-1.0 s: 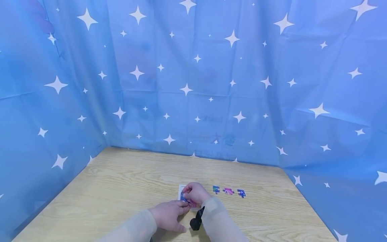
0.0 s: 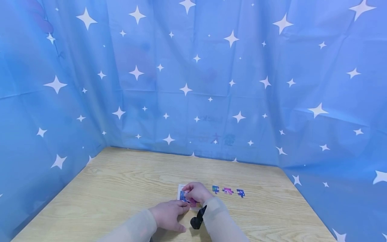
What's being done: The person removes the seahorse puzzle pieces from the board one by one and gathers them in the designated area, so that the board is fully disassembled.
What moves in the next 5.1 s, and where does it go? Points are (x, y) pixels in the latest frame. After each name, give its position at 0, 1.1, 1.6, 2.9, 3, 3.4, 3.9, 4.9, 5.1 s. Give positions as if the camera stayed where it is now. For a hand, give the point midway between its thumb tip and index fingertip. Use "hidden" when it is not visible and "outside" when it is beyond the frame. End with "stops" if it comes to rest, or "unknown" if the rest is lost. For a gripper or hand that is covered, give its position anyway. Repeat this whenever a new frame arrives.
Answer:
blue puzzle piece: (183, 196) (183, 196) (184, 195) (216, 195) (216, 197) (218, 200) stops
right hand: (188, 195) (189, 194) (190, 193) (224, 195) (225, 196) (225, 200) (223, 197) (195, 194) (195, 195)

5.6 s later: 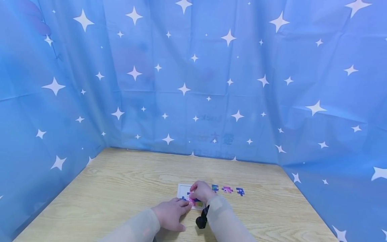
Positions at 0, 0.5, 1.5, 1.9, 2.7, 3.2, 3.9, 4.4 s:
bright pink puzzle piece: (190, 196) (191, 195) (191, 195) (193, 192) (215, 194) (226, 198) (230, 201) (229, 202)
right hand: (194, 194) (195, 193) (196, 190) (198, 188) (220, 190) (232, 194) (235, 198) (235, 197)

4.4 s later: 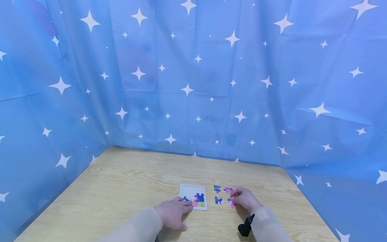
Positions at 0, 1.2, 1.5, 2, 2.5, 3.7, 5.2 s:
dark blue and pink puzzle piece: (200, 198) (199, 198) (199, 197) (200, 197) (200, 197) (201, 195) (246, 204)
left hand: (196, 219) (196, 219) (199, 216) (206, 215) stops
right hand: (237, 198) (204, 195) (204, 196) (204, 196) (204, 196) (206, 192) (251, 203)

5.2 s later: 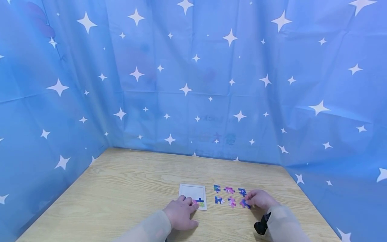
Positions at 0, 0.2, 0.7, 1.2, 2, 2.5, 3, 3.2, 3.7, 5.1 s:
left hand: (204, 215) (204, 215) (204, 216) (204, 216) (204, 216) (202, 217) (189, 218) stops
right hand: (251, 202) (251, 203) (249, 199) (227, 193) (201, 200) (201, 200) (201, 200) (201, 200) (192, 197) (189, 201)

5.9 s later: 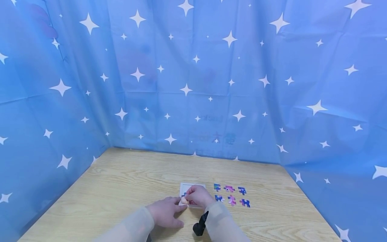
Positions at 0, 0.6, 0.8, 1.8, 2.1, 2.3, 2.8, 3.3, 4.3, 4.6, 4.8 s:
peach and blue puzzle piece: (184, 199) (185, 199) (185, 200) (188, 202) (203, 202) (211, 204) (222, 211) (223, 212) hidden hidden hidden
right hand: (190, 197) (190, 196) (190, 197) (193, 197) (208, 197) (216, 198) (227, 205) (228, 207) (204, 187) (197, 195) (195, 199)

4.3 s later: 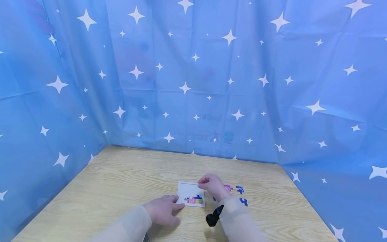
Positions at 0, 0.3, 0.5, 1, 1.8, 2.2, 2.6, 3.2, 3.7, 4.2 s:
right hand: (203, 186) (195, 194) (193, 197) stops

